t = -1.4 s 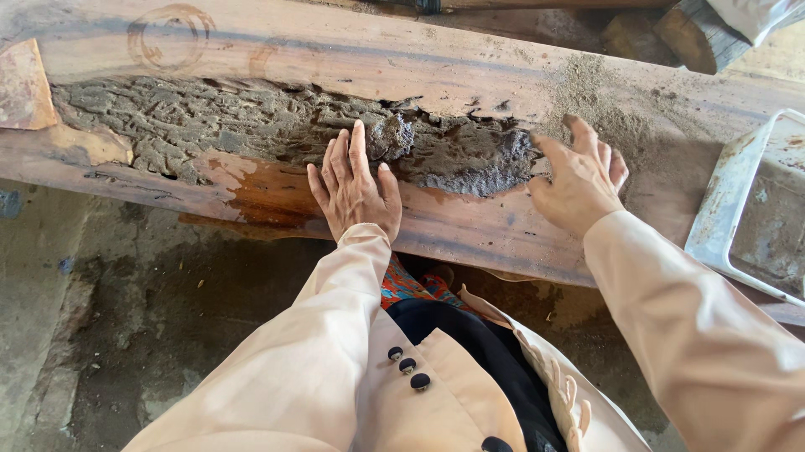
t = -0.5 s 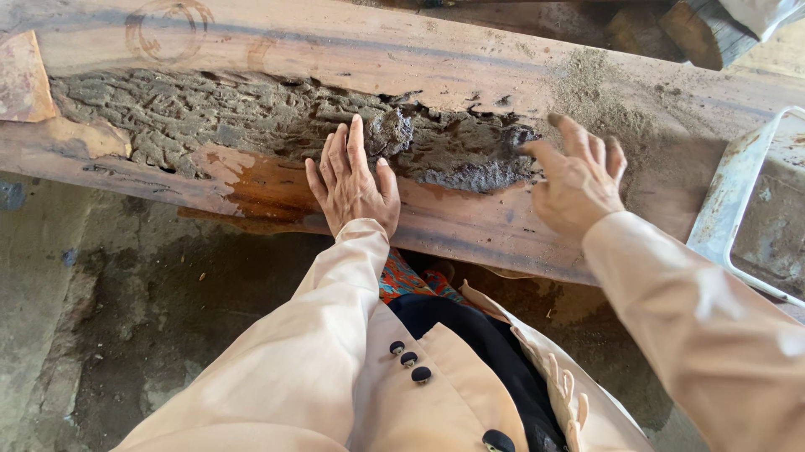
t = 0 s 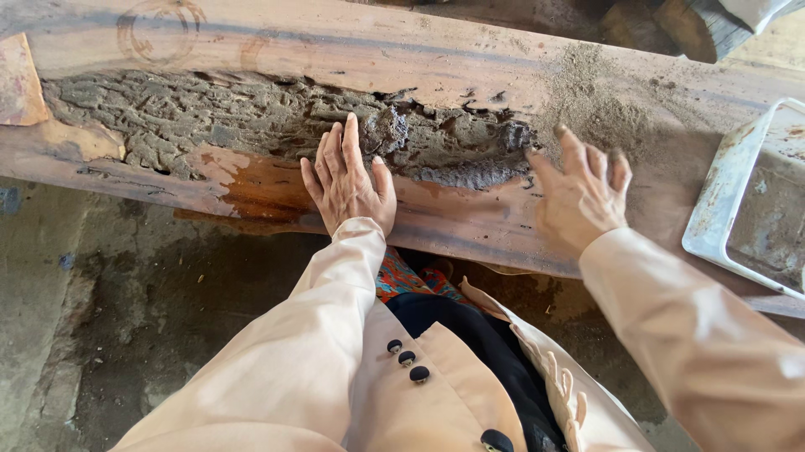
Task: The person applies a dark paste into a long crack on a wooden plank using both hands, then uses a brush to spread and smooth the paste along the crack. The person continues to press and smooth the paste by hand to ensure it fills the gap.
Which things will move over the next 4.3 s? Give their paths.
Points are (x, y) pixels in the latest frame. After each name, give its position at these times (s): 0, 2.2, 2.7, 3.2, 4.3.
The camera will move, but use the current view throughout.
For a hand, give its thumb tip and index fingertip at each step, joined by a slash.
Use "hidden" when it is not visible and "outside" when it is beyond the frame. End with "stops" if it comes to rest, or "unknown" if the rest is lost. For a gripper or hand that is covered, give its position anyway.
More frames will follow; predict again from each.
flat paintbrush with worn handle: hidden hidden hidden (575, 207) (621, 155)
left hand: (377, 162)/(348, 116) (358, 180)/(323, 129) (357, 184)/(322, 133) (415, 184)/(376, 134) (397, 164)/(343, 120)

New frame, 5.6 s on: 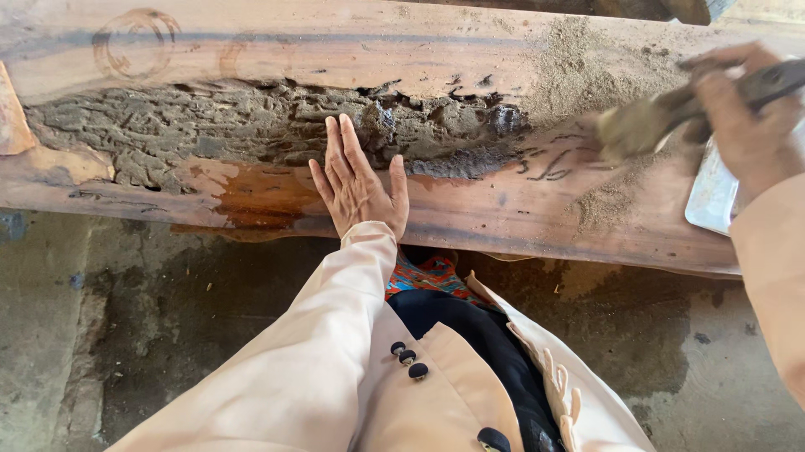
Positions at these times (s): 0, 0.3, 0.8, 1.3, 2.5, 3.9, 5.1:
flat paintbrush with worn handle: (673, 110) (588, 35) (631, 51) (637, 105) (700, 127) (689, 43) (705, 42)
right hand: (704, 64)/(696, 62) outside (685, 16)/(687, 1) (687, 74)/(678, 78) (735, 86)/(728, 89) (724, 4)/outside outside

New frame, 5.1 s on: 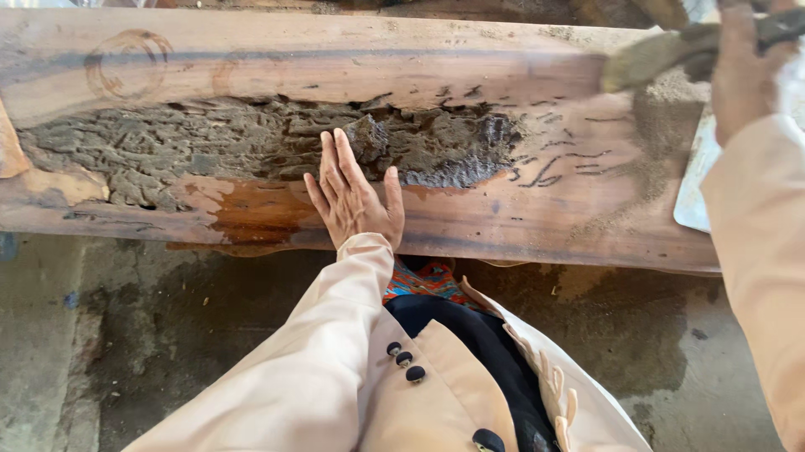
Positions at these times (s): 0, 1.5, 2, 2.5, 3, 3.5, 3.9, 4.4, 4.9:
flat paintbrush with worn handle: (686, 46) (674, 168) (724, 189) (693, 202) (521, 107) (572, 85) (587, 106) (522, 54) (407, 39)
right hand: outside (688, 142)/(686, 136) (746, 153)/(745, 161) (709, 175)/(705, 169) (518, 87)/(516, 87) (552, 68)/(541, 72) (566, 85)/(561, 82) (496, 45)/(495, 48) (423, 6)/(416, 10)

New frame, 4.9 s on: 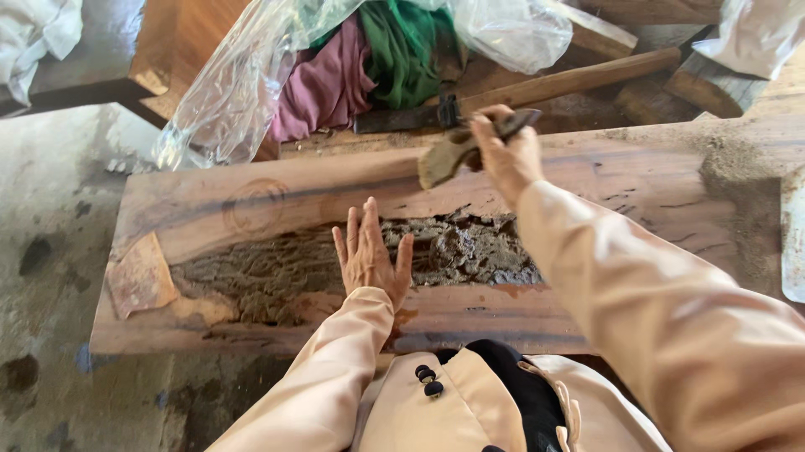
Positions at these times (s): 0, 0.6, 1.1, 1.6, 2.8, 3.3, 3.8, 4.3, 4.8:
flat paintbrush with worn handle: (465, 146) (525, 130) (663, 141) (667, 111) (704, 187) (662, 232) (681, 231) (512, 111) (546, 143)
left hand: (406, 236)/(366, 199) (438, 203)/(412, 166) (435, 198)/(409, 167) (439, 200)/(414, 169) (439, 205)/(412, 177) (439, 189)/(406, 166) (420, 220)/(378, 190) (423, 259)/(373, 233) (407, 270)/(355, 249)
right hand: (477, 120)/(471, 123) (550, 103)/(546, 102) (704, 115)/(703, 111) (708, 85)/(708, 80) (722, 172)/(722, 164) (667, 208)/(651, 205) (692, 199)/(678, 192) (512, 87)/(506, 86) (536, 118)/(530, 110)

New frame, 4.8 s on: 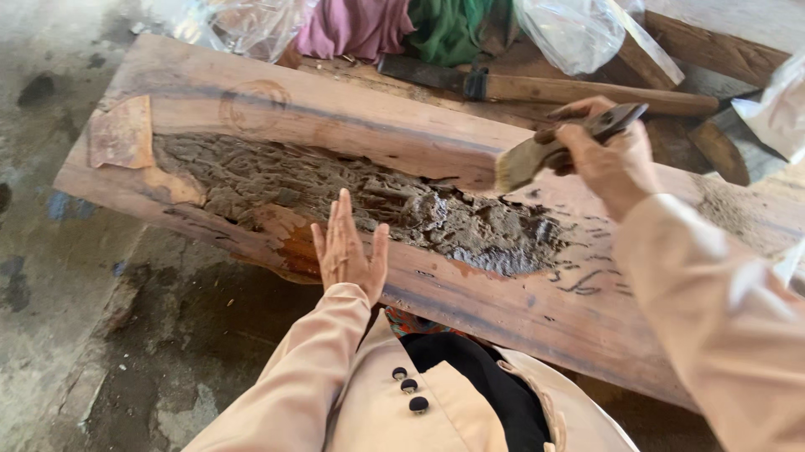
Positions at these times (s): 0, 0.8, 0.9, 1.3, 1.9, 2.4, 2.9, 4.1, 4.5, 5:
flat paintbrush with worn handle: (556, 147) (540, 180) (541, 118) (421, 116) (407, 123) stops
left hand: (383, 225)/(340, 188) (391, 227)/(349, 187) (393, 226)/(351, 186) (408, 238)/(377, 192) (412, 227)/(418, 197) (416, 216)/(417, 197) (426, 227)/(403, 179) (392, 218)/(353, 183) stops
right hand: (558, 121)/(555, 112) (545, 174)/(530, 157) (547, 118)/(538, 104) (460, 81)/(460, 92) (429, 220)/(435, 199) (482, 203)/(485, 196) (543, 210)/(544, 204) (551, 215)/(562, 215) (553, 259)/(539, 216) (554, 255)/(551, 222)

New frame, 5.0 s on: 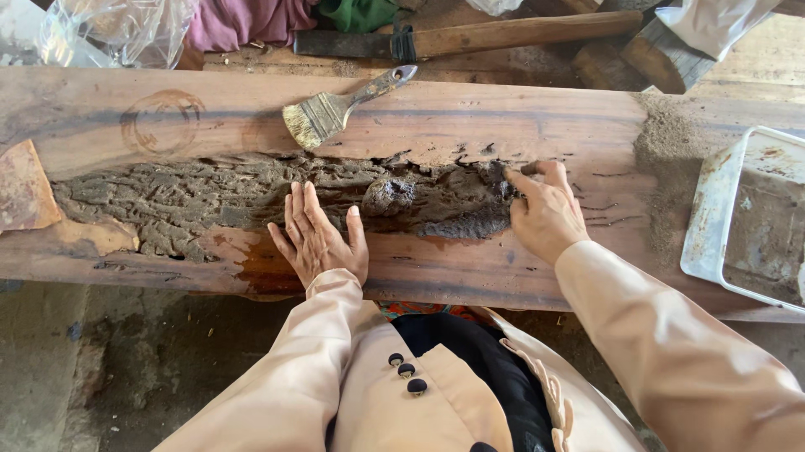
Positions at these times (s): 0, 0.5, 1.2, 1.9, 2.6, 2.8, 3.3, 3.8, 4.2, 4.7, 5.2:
right hand: (520, 204)/(510, 172) (539, 185)/(507, 167) (525, 187)/(494, 162) (539, 208)/(508, 178) (544, 208)/(506, 172) (547, 213)/(507, 175) (548, 228)/(515, 191) (540, 237)/(503, 193) (513, 211)/(490, 166) (494, 211)/(478, 169) (498, 203)/(473, 162)

